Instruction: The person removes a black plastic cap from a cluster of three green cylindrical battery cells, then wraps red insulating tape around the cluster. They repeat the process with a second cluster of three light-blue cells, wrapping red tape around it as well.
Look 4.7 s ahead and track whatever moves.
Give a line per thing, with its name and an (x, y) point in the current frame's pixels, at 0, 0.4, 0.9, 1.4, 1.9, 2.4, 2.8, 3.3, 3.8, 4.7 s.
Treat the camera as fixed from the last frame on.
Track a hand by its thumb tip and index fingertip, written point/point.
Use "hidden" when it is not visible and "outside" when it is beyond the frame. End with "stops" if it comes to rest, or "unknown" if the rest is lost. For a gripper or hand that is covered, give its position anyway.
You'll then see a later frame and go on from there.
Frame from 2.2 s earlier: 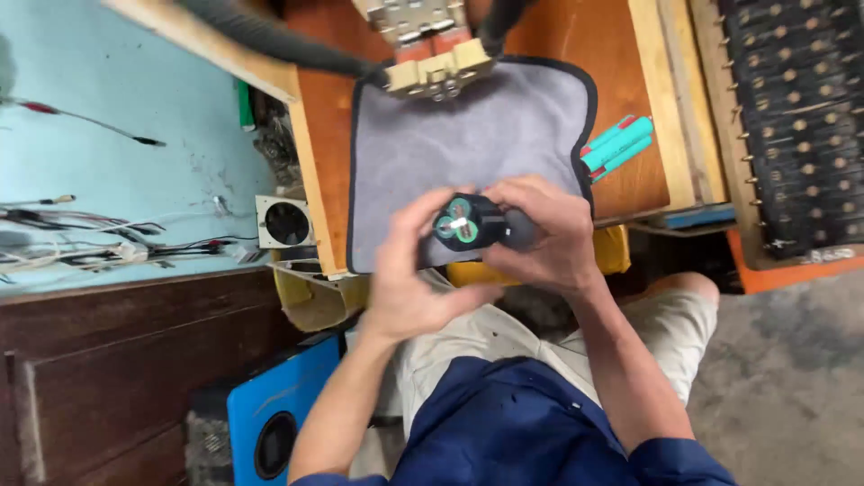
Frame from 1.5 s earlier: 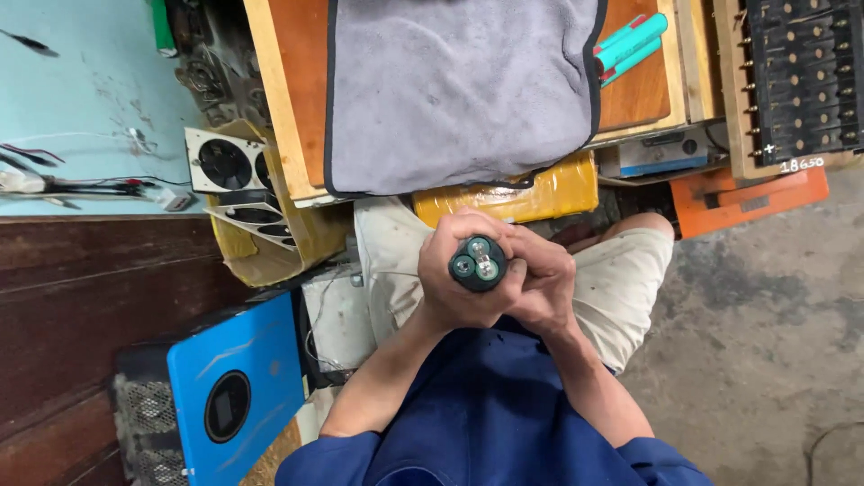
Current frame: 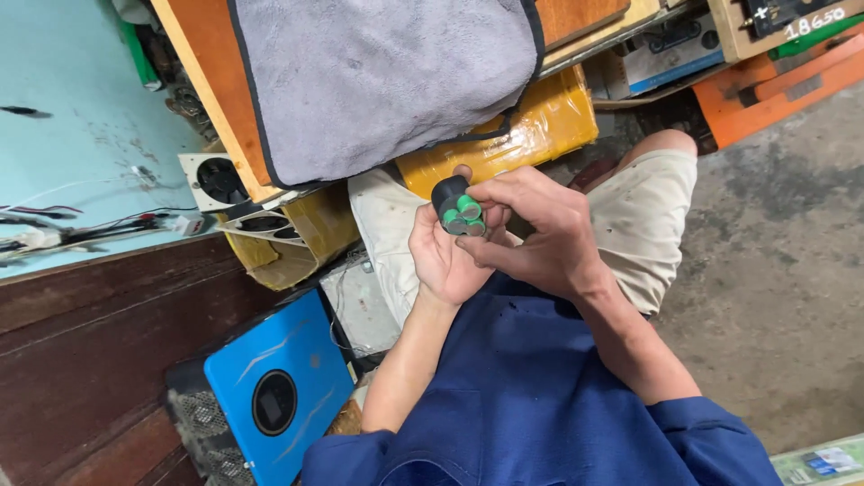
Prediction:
black plastic three-cell holder cap: (452, 198) (450, 194) (444, 200) (442, 203) (428, 209) (434, 214) stops
cluster of three green battery cells: (462, 213) (456, 211) (454, 216) (454, 216) (445, 221) (444, 228) (450, 228) (451, 226) (448, 221) (452, 227)
left hand: (435, 191)/(480, 187) (432, 189)/(480, 200) (426, 193)/(475, 189) (414, 198)/(457, 177) (398, 200)/(441, 178) (408, 195)/(462, 199) (417, 189)/(463, 230) (418, 189)/(452, 240) (419, 186)/(451, 237) (421, 194)/(454, 228)
right hand: (473, 227)/(471, 191) (468, 231)/(470, 188) (469, 231)/(467, 192) (469, 232)/(470, 196) (459, 242)/(462, 201) (466, 231)/(462, 201) (465, 229)/(458, 200) (467, 227)/(462, 222) (467, 224)/(459, 240) (466, 224)/(459, 212)

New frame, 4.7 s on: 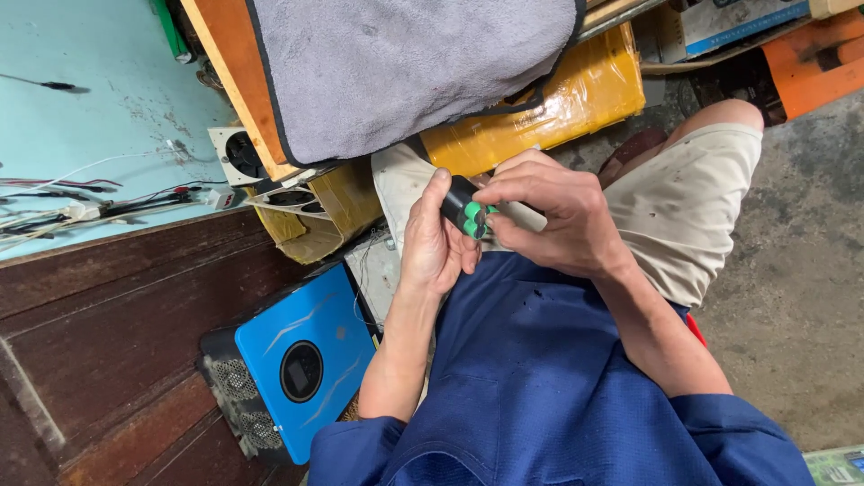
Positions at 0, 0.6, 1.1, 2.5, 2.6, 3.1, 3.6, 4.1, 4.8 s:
black plastic three-cell holder cap: (460, 200) (461, 192) (449, 188) (469, 225) (474, 226) (482, 230) (483, 233) (480, 216) outside
cluster of three green battery cells: (471, 213) (472, 203) (466, 196) (477, 224) (482, 224) (487, 227) (454, 239) (434, 224) (339, 158)
left hand: (441, 176)/(476, 212) (439, 168)/(474, 202) (419, 173)/(464, 185) (456, 239)/(469, 199) (460, 242)/(471, 203) (466, 244)/(475, 212) (474, 247)/(478, 213) (457, 243)/(455, 197) (354, 170)/(330, 143)
right hand: (485, 211)/(477, 199) (482, 207)/(477, 222) (490, 216)/(497, 170) (499, 228)/(490, 194) (504, 224)/(492, 192) (504, 222)/(492, 196) (498, 229)/(484, 204) (480, 257)/(474, 181) outside

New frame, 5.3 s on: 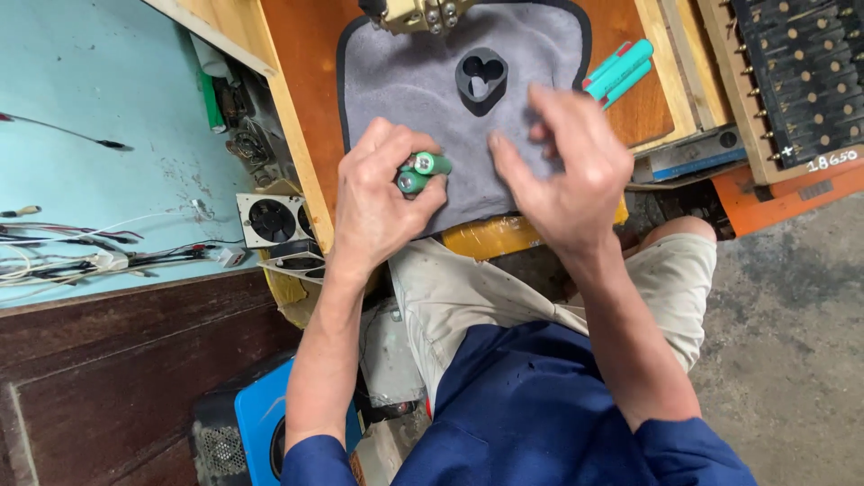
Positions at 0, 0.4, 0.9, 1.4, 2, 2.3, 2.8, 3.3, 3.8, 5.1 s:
cluster of three green battery cells: (421, 171) (384, 178) (401, 221) (404, 232) (448, 224) (423, 204) (425, 214) (414, 217) (411, 217) (422, 194)
small piece of red insulating tape: hidden hidden hidden hidden hidden (469, 212) hidden hidden hidden (492, 194)
left hand: (434, 174)/(435, 160) (395, 172)/(383, 152) (390, 183)/(392, 193) (402, 193)/(397, 210) (451, 254)/(451, 190) (402, 210)/(421, 173) (403, 216)/(425, 185) (389, 221)/(419, 190) (383, 221)/(410, 185) (444, 205)/(426, 205)
right hand: (493, 131)/(525, 93) (477, 183)/(471, 170) (435, 225)/(435, 201) (425, 258)/(432, 209) (475, 247)/(472, 203) (483, 230)/(471, 200) (471, 218)/(464, 206) (466, 228)/(458, 218) (452, 249)/(453, 223) (499, 195)/(498, 181)

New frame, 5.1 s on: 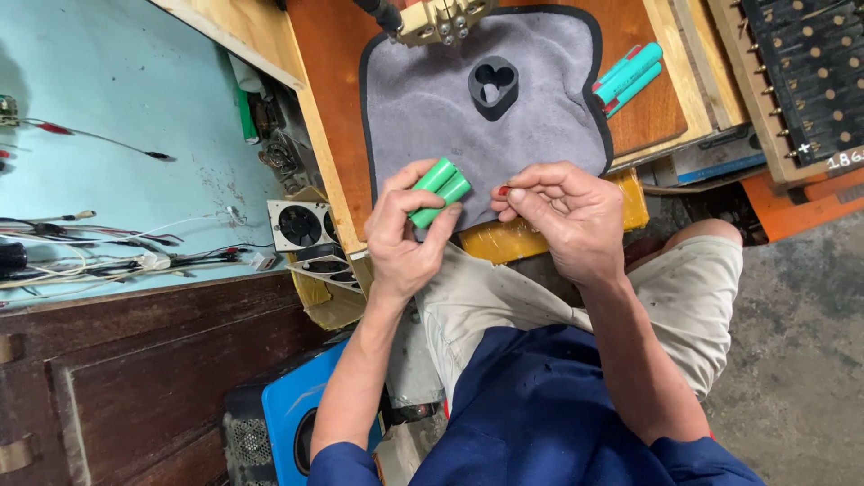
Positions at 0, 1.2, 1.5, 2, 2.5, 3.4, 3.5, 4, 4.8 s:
cluster of three green battery cells: (436, 192) (449, 179) (443, 174) (458, 172) (450, 174) (454, 171) stops
small piece of red insulating tape: (504, 192) (487, 162) (483, 135) (503, 164) (479, 170) (465, 177) stops
left hand: (457, 202)/(440, 202) (459, 194)/(455, 171) (453, 190)/(443, 167) (457, 189)/(450, 173) (455, 187)/(449, 172) (466, 176)/(460, 168) stops
right hand: (511, 193)/(509, 178) (495, 161)/(496, 146) (486, 140)/(487, 132) (510, 166)/(501, 160) (483, 173)/(484, 168) (475, 184)/(481, 171) (473, 186)/(478, 173) (471, 184)/(481, 171) (480, 181)/(486, 173)

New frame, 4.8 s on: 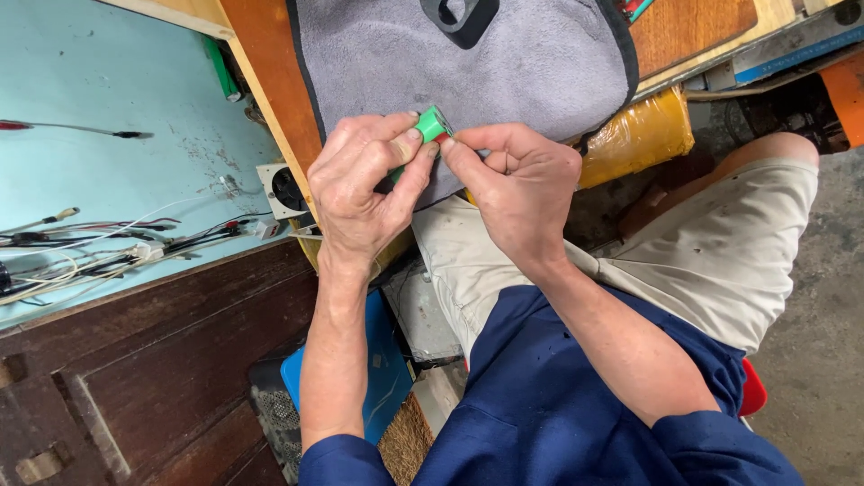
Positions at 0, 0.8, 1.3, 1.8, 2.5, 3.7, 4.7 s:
small piece of red insulating tape: (443, 139) (441, 140) (440, 141) (441, 142) (443, 142) (427, 129) (428, 124)
left hand: (432, 141)/(425, 143) (430, 139)/(423, 148) (434, 154)/(420, 148) (433, 157)/(421, 146) (435, 153)/(422, 141) (419, 152)/(396, 117) (422, 151)/(399, 118)
right hand: (458, 142)/(464, 130) (455, 135)/(449, 124) (453, 154)/(449, 127) (445, 143)/(447, 122) (473, 146)/(469, 122) (462, 92)/(441, 95) (442, 95)/(438, 104)

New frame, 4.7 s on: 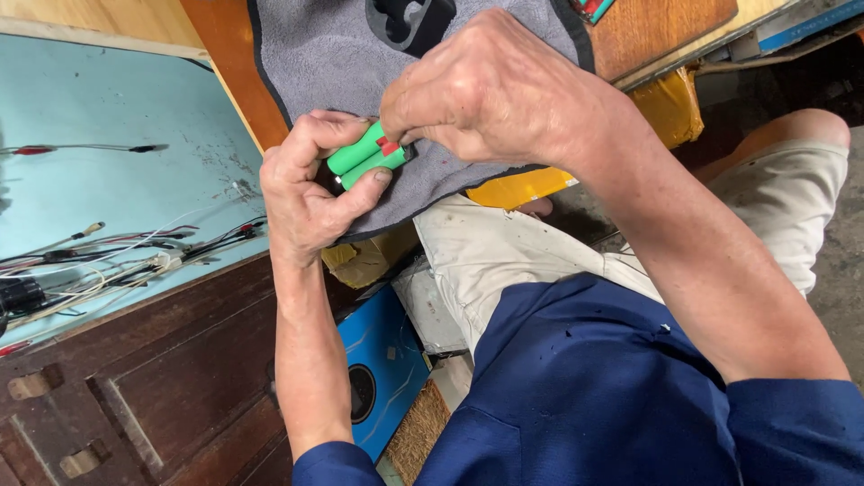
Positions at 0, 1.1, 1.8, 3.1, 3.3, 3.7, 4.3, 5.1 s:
cluster of three green battery cells: (369, 154) (377, 154) (373, 151) (376, 149) (369, 138) (382, 139) (393, 138) (389, 144)
small piece of red insulating tape: (387, 144) (393, 142) hidden (393, 132) (387, 118) (385, 122) (397, 122) hidden
left hand: (387, 169)/(358, 140) (390, 164)/(389, 153) (387, 155)/(385, 141) (399, 156)/(388, 145) (393, 154)/(379, 136) (411, 162)/(376, 120) (406, 147)/(380, 113) (384, 144)/(388, 128)
right hand: (398, 115)/(392, 126) (392, 123)/(382, 124) (406, 91)/(389, 105) (408, 97)/(408, 112) (406, 93)/(402, 103) (411, 88)/(380, 106) (422, 81)/(399, 106) (407, 105)/(402, 113)

